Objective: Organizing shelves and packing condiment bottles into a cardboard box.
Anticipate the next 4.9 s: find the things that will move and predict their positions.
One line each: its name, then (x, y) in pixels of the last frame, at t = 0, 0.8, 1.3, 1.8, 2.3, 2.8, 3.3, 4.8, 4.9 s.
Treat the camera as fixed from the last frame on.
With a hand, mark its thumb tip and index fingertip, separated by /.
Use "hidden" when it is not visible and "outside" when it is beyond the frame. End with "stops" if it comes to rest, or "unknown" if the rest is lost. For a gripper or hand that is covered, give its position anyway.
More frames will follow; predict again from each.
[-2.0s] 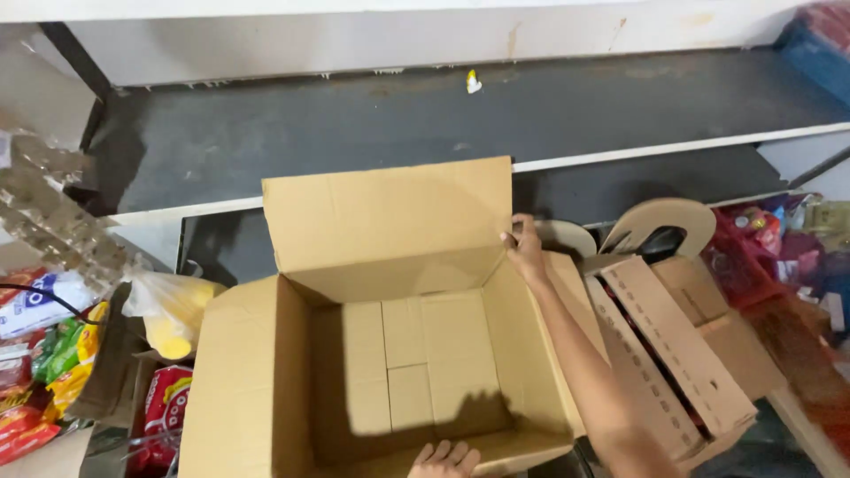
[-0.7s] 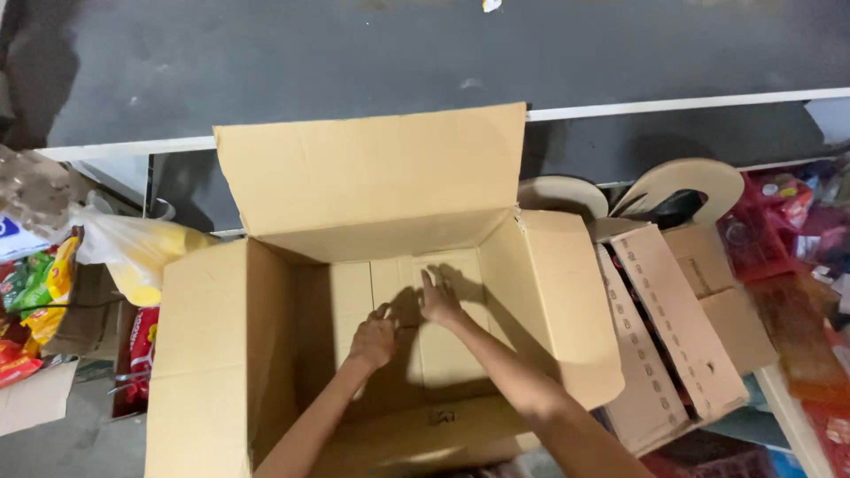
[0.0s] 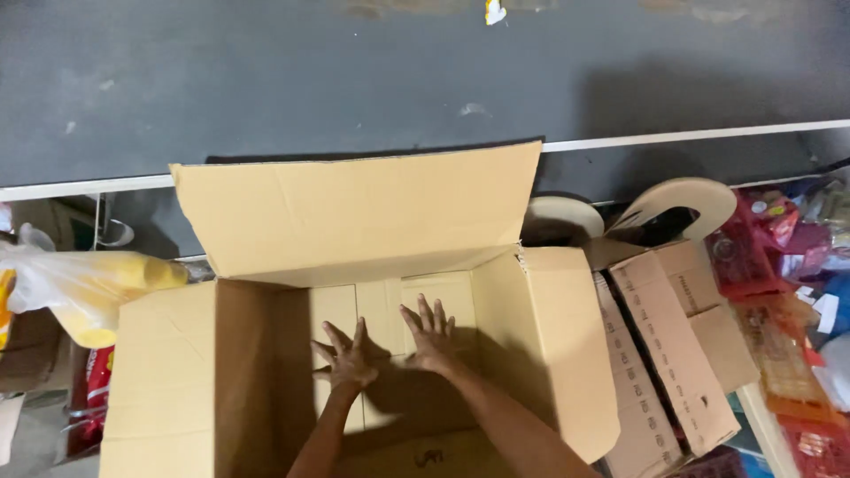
large open cardboard box: (372, 339) (378, 338) (373, 327) (376, 326) (365, 336) (359, 322) (355, 329) (348, 404) (347, 407)
left hand: (368, 368)/(363, 319) (372, 378)/(357, 329) (371, 380)/(360, 335) (340, 378)/(357, 334) (344, 397)/(353, 344) (348, 375)/(358, 368) (344, 381)/(353, 358) (240, 324)/(178, 287) (239, 330)/(181, 297)
right hand: (415, 356)/(404, 304) (423, 357)/(426, 301) (412, 358)/(425, 309) (417, 365)/(428, 315) (430, 370)/(434, 316) (418, 369)/(402, 366) (425, 378)/(400, 367) (464, 283)/(483, 235) (463, 284)/(485, 236)

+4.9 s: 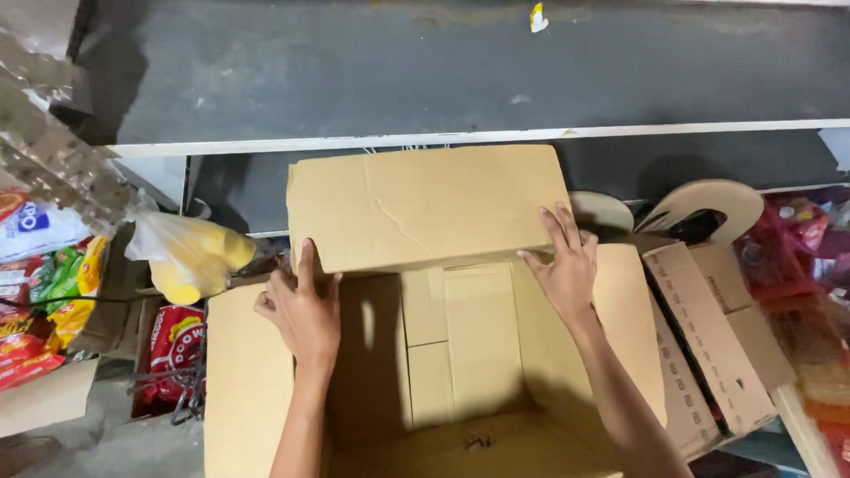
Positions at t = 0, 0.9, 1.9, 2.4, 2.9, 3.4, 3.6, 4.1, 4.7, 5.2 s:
large open cardboard box: (438, 339) (429, 334) (411, 291) (484, 257) (418, 239) (414, 338) stops
left hand: (338, 283)/(305, 245) (326, 223)/(314, 218) (306, 225)/(291, 215) unknown
right hand: (521, 256)/(543, 212) (527, 220)/(535, 215) (510, 222)/(511, 216) (493, 243)/(500, 229) (500, 235)/(506, 209) outside outside outside outside outside

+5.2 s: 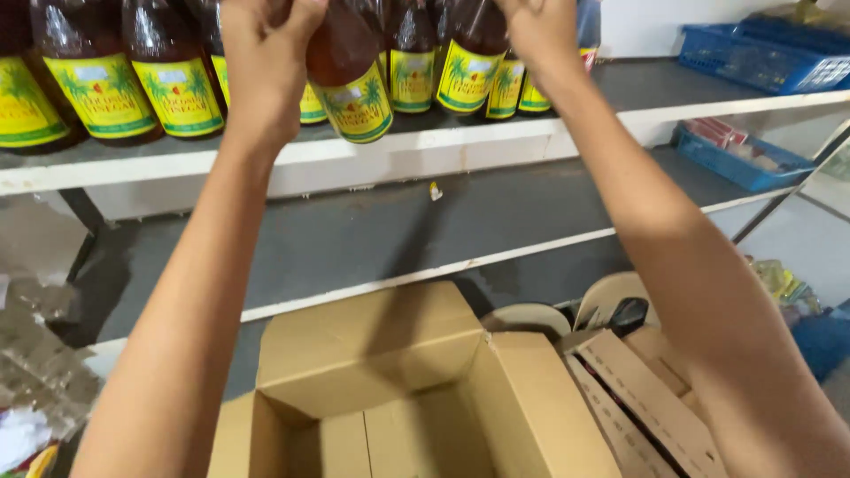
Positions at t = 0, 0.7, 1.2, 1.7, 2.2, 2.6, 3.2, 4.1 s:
coconut vinegar bottle with red cap: (348, 73) (366, 367) (343, 423) (326, 439) (316, 442) (302, 446) (302, 446) (328, 417)
coconut vinegar bottle with red cap: (473, 53) (471, 336) (423, 417) (393, 460) (394, 466) (381, 465) (349, 434) (351, 421)
left hand: outside (369, 327)/(361, 322) (342, 410)/(334, 401) (321, 437)/(321, 415) (306, 443)/(309, 421) (294, 445)/(291, 415) (296, 464)/(289, 429) (331, 429)/(329, 412)
right hand: outside (490, 282)/(488, 265) (435, 397)/(431, 372) (401, 454)/(396, 436) (400, 466)/(397, 449) (385, 466)/(383, 447) (357, 426)/(357, 412) (362, 422)/(360, 399)

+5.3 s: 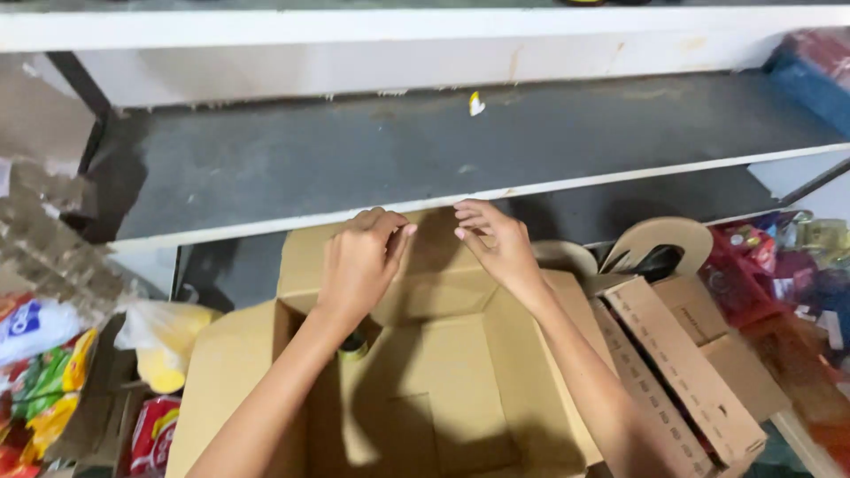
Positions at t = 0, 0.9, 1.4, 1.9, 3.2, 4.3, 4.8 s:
coconut vinegar bottle with red cap: hidden outside outside outside (400, 311) (326, 385) (324, 387)
coconut vinegar bottle with red cap: hidden outside outside outside (510, 224) (406, 393) (393, 399)
left hand: (409, 231)/(401, 230) outside outside outside (409, 285)/(414, 268) (323, 389)/(324, 371) (323, 394)/(323, 370)
right hand: (458, 234)/(459, 207) outside outside outside (518, 171)/(510, 159) (406, 388)/(402, 369) (396, 401)/(391, 381)

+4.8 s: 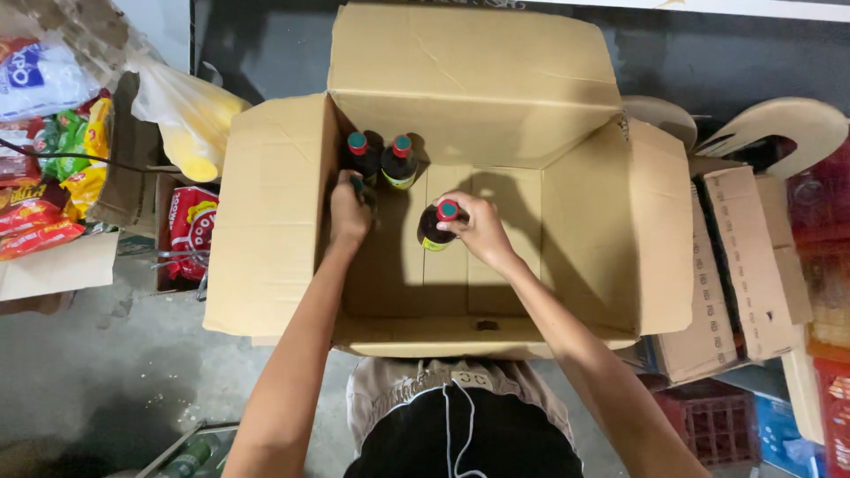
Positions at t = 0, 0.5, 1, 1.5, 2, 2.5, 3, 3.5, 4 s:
coconut vinegar bottle with red cap: (361, 195) hidden hidden hidden (357, 213) stops
coconut vinegar bottle with red cap: (437, 224) (422, 222) (409, 201) (406, 208) hidden hidden hidden hidden hidden
left hand: (360, 201)/(362, 177) (376, 208)/(379, 184) (367, 217)/(368, 179) (364, 221)/(365, 184) (449, 147)/(461, 108) outside unknown
right hand: (439, 227)/(438, 206) (421, 224)/(423, 202) (408, 204)/(406, 182) (403, 210)/(404, 183) (486, 181)/(496, 147) outside unknown

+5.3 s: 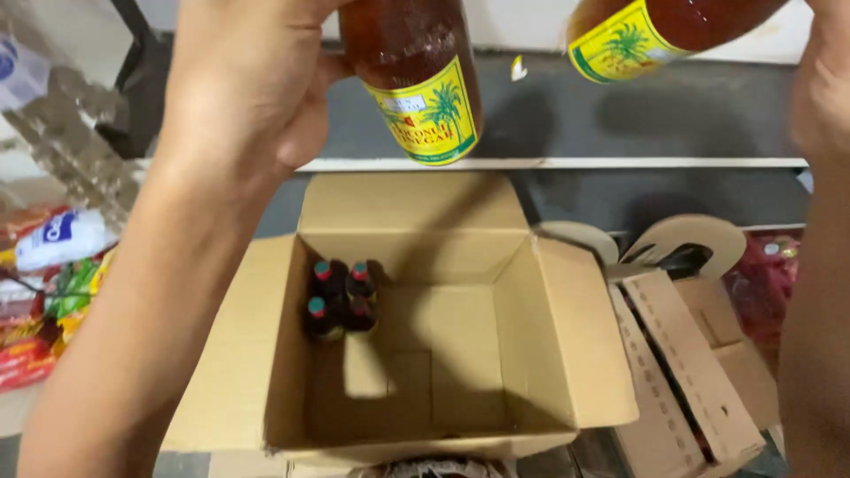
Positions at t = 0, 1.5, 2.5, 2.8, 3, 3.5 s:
coconut vinegar bottle with red cap: (414, 73) (327, 388) (320, 401) hidden hidden hidden
coconut vinegar bottle with red cap: (664, 29) (417, 408) (377, 395) (361, 392) (367, 390) (369, 397)
left hand: (363, 1)/(359, 1) (321, 390)/(324, 373) (313, 428)/(318, 388) (312, 427)/(322, 389) (311, 427)/(320, 388) (327, 412)/(321, 385)
right hand: (738, 17)/(719, 34) (409, 417)/(411, 391) (361, 399)/(360, 376) (351, 399)/(349, 376) (356, 399)/(353, 378) (359, 409)/(356, 375)

